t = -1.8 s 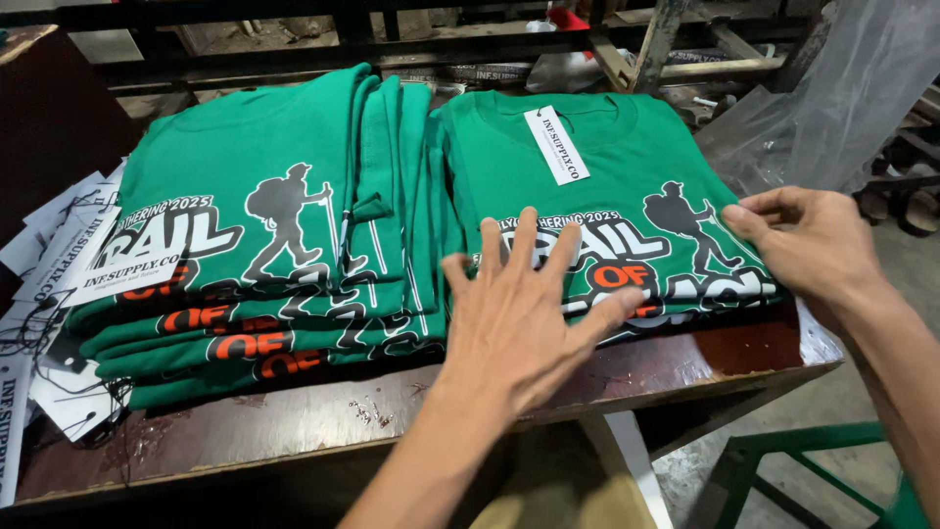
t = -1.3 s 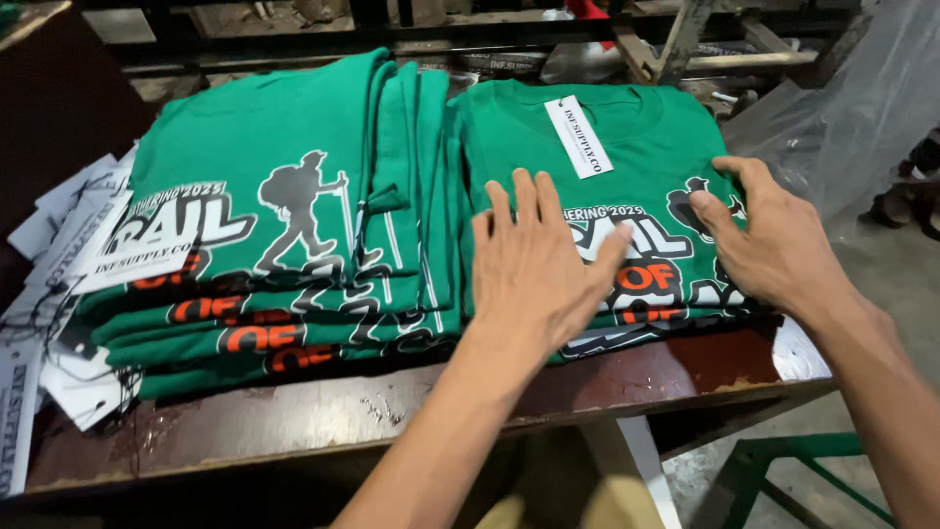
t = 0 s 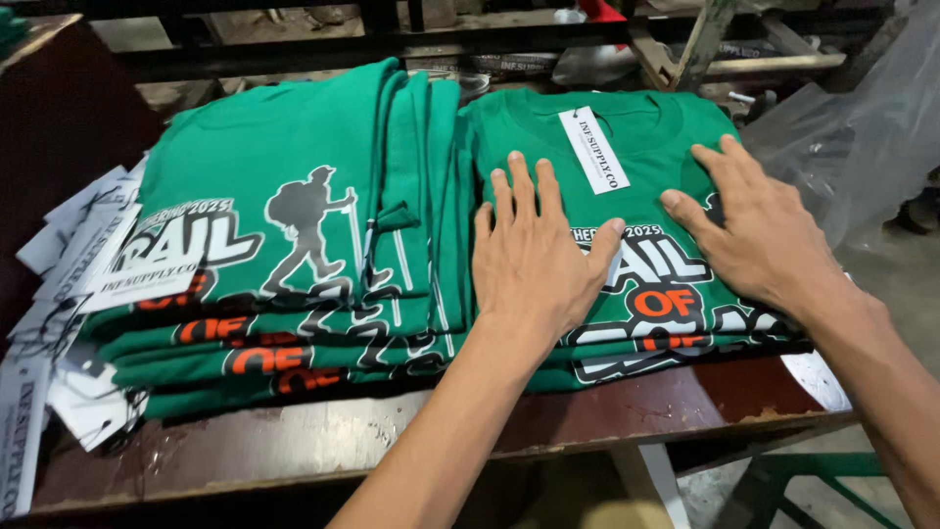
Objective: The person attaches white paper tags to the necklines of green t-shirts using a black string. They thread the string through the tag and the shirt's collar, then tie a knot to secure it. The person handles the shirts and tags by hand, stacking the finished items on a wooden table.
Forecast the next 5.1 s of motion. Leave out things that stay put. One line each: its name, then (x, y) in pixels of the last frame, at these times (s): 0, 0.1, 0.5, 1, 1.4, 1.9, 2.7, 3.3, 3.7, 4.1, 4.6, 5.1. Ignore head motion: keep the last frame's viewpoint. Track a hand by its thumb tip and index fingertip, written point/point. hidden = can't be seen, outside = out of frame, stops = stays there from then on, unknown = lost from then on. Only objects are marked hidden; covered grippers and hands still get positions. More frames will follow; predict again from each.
green printed t-shirt: (257, 188) (257, 188) (257, 188) (257, 188) (232, 200) (211, 186) (142, 179) (242, 197) (273, 196) (332, 256) (359, 249) (358, 238)
left hand: (615, 220)/(538, 160) (622, 226)/(540, 164) (596, 227)/(549, 210) (246, 196)/(252, 203) (161, 217)/(159, 213) (163, 209)/(164, 196) (195, 271)/(186, 274) (181, 205)/(117, 217) (172, 193)/(127, 203) (209, 189)/(150, 205) (185, 111)/(155, 108) (194, 91)/(150, 91)
right hand: (669, 195)/(698, 148) (676, 194)/(705, 146) (653, 204)/(664, 181) (402, 216)/(400, 210) (321, 191)/(356, 207) (309, 156)/(345, 148) (242, 151)/(269, 183) (372, 166)/(406, 177) (378, 115)/(393, 138) (448, 166)/(452, 208) (457, 85)/(479, 92) (451, 83)/(453, 118)

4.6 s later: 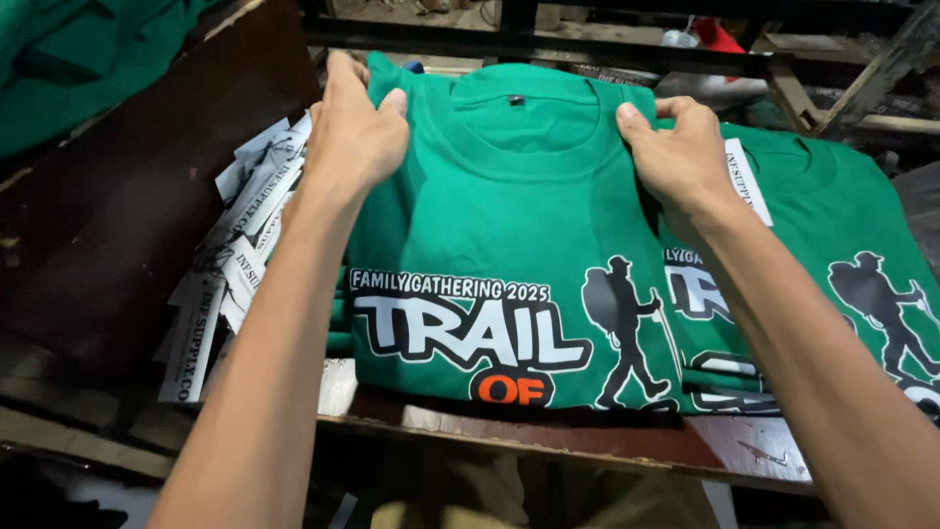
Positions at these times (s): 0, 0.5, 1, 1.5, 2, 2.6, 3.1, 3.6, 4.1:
green printed t-shirt: (511, 242) (509, 232) (525, 237) (535, 257) (556, 312) (537, 305) (542, 309) (542, 309) (519, 313)
left hand: (393, 94)/(368, 88) (394, 78)/(356, 71) (415, 117)/(409, 135) (425, 163)/(388, 178) (451, 266)/(387, 215) (408, 131)/(388, 165) (504, 134)/(437, 45) (475, 132)/(448, 108) (206, 282)/(220, 251)
right hand: (624, 107)/(638, 117) (615, 104)/(612, 137) (631, 132)/(666, 146) (634, 178)/(636, 199) (679, 219)/(659, 222) (642, 150)/(655, 152) (631, 121)/(645, 99) (582, 148)/(596, 119) (515, 176)/(513, 158)

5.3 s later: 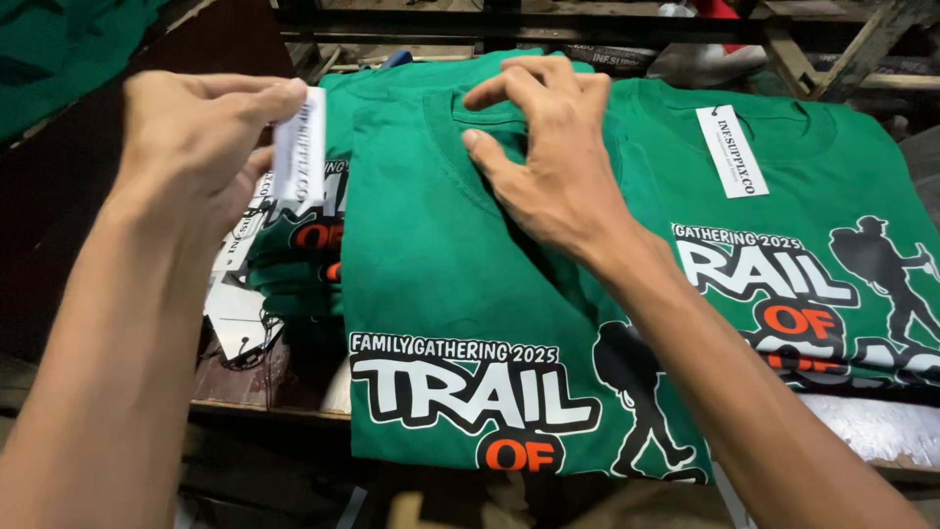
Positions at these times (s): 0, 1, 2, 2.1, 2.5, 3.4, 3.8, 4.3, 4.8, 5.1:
white paper tag with black string: (300, 147) (457, 155) (495, 156) (495, 157) (495, 158) (516, 175) (514, 173) (499, 175) (473, 208) (463, 237)
left hand: (307, 86)/(298, 89) (387, 120)/(384, 123) (267, 215)/(242, 170) (249, 203)/(241, 180) (238, 178)/(240, 164) (437, 125)/(436, 128) (444, 126)/(453, 130) (431, 69)/(416, 143) (470, 131)/(473, 125) (489, 157)/(477, 165)
right hand: (471, 136)/(466, 108) (473, 107)/(451, 96) (480, 105)/(476, 114) (479, 106)/(475, 115) (478, 109)/(478, 119) (476, 136)/(495, 71) (476, 135)/(481, 92) (465, 105)/(468, 121) (483, 117)/(472, 129) (484, 136)/(475, 158)

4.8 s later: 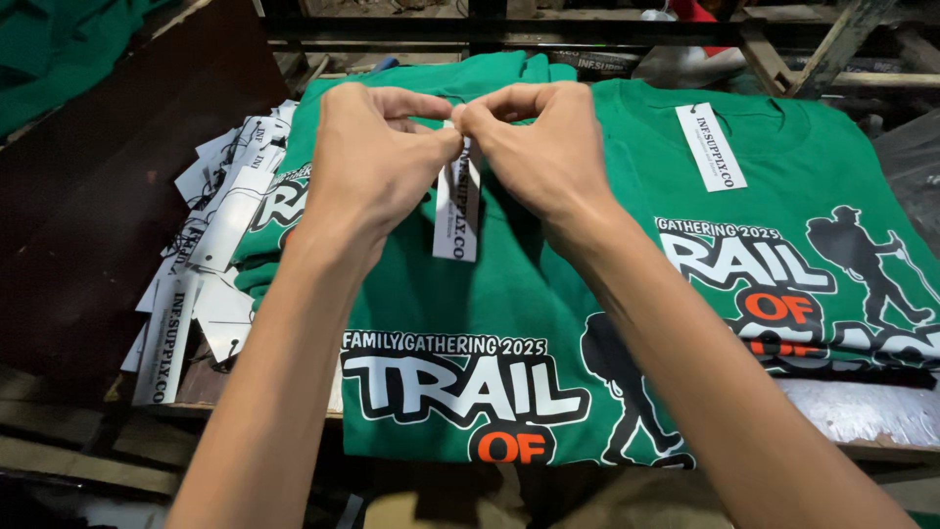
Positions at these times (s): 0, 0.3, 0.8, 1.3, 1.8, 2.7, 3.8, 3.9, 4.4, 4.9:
white paper tag with black string: (458, 203) (446, 230) (447, 266) (434, 268) (390, 255) (327, 239) (280, 202) stops
left hand: (455, 129)/(457, 123) (473, 153)/(462, 162) (453, 173)/(450, 199) (429, 196)/(419, 206) (399, 186)/(388, 190) (338, 162)/(339, 157) (493, 131)/(495, 125) (487, 129)/(493, 123) (468, 157)/(471, 154) (468, 164)/(468, 161)
right hand: (466, 116)/(456, 127) (468, 134)/(460, 155) (473, 164)/(473, 167) (473, 165)/(469, 178) (490, 150)/(480, 166) (560, 131)/(568, 183) (504, 125)/(489, 141) (498, 123)/(484, 137) (497, 162)/(484, 143) (483, 163)/(483, 163)

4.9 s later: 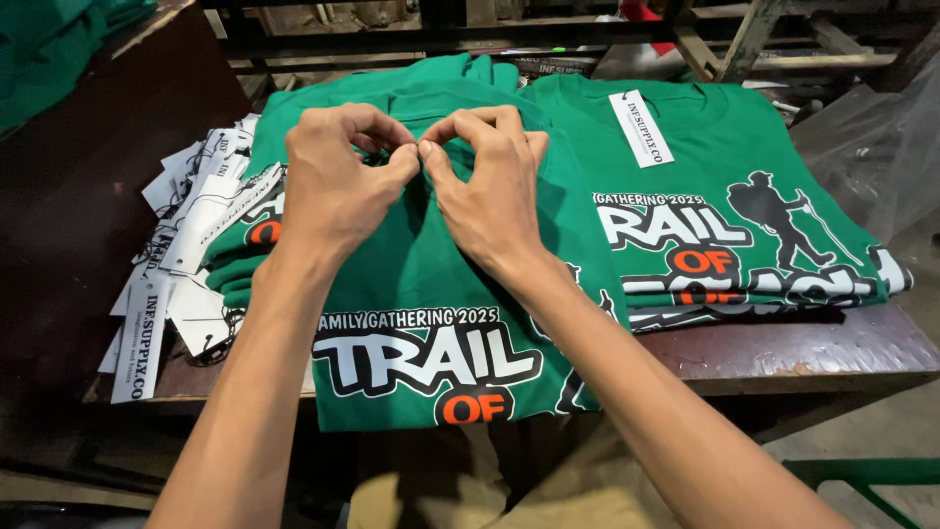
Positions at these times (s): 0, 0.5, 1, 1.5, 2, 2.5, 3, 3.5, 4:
left hand: (410, 154)/(410, 151) (393, 140)/(399, 147) (432, 121)/(431, 132) (431, 118)/(434, 126) (431, 116)/(437, 127) (441, 120)/(442, 133) stops
right hand: (423, 151)/(423, 151) (482, 133)/(484, 119) (457, 116)/(452, 112) (465, 115)/(458, 113) (463, 120)/(460, 116) (464, 120)/(459, 116) (465, 119)/(462, 110) (460, 116)/(458, 117) (463, 121)/(458, 119)

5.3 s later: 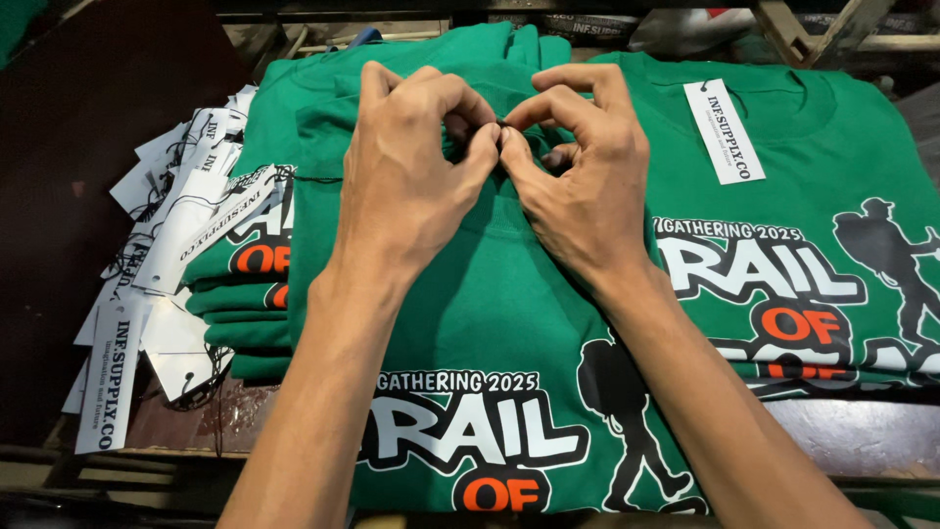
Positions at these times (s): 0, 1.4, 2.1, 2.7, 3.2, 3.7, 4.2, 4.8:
left hand: (492, 131)/(489, 138) (497, 131)/(488, 146) (491, 128)/(488, 142) (495, 134)/(478, 145) (487, 128)/(471, 145) (493, 127)/(471, 146) (483, 128)/(475, 142) (486, 133)/(478, 140)

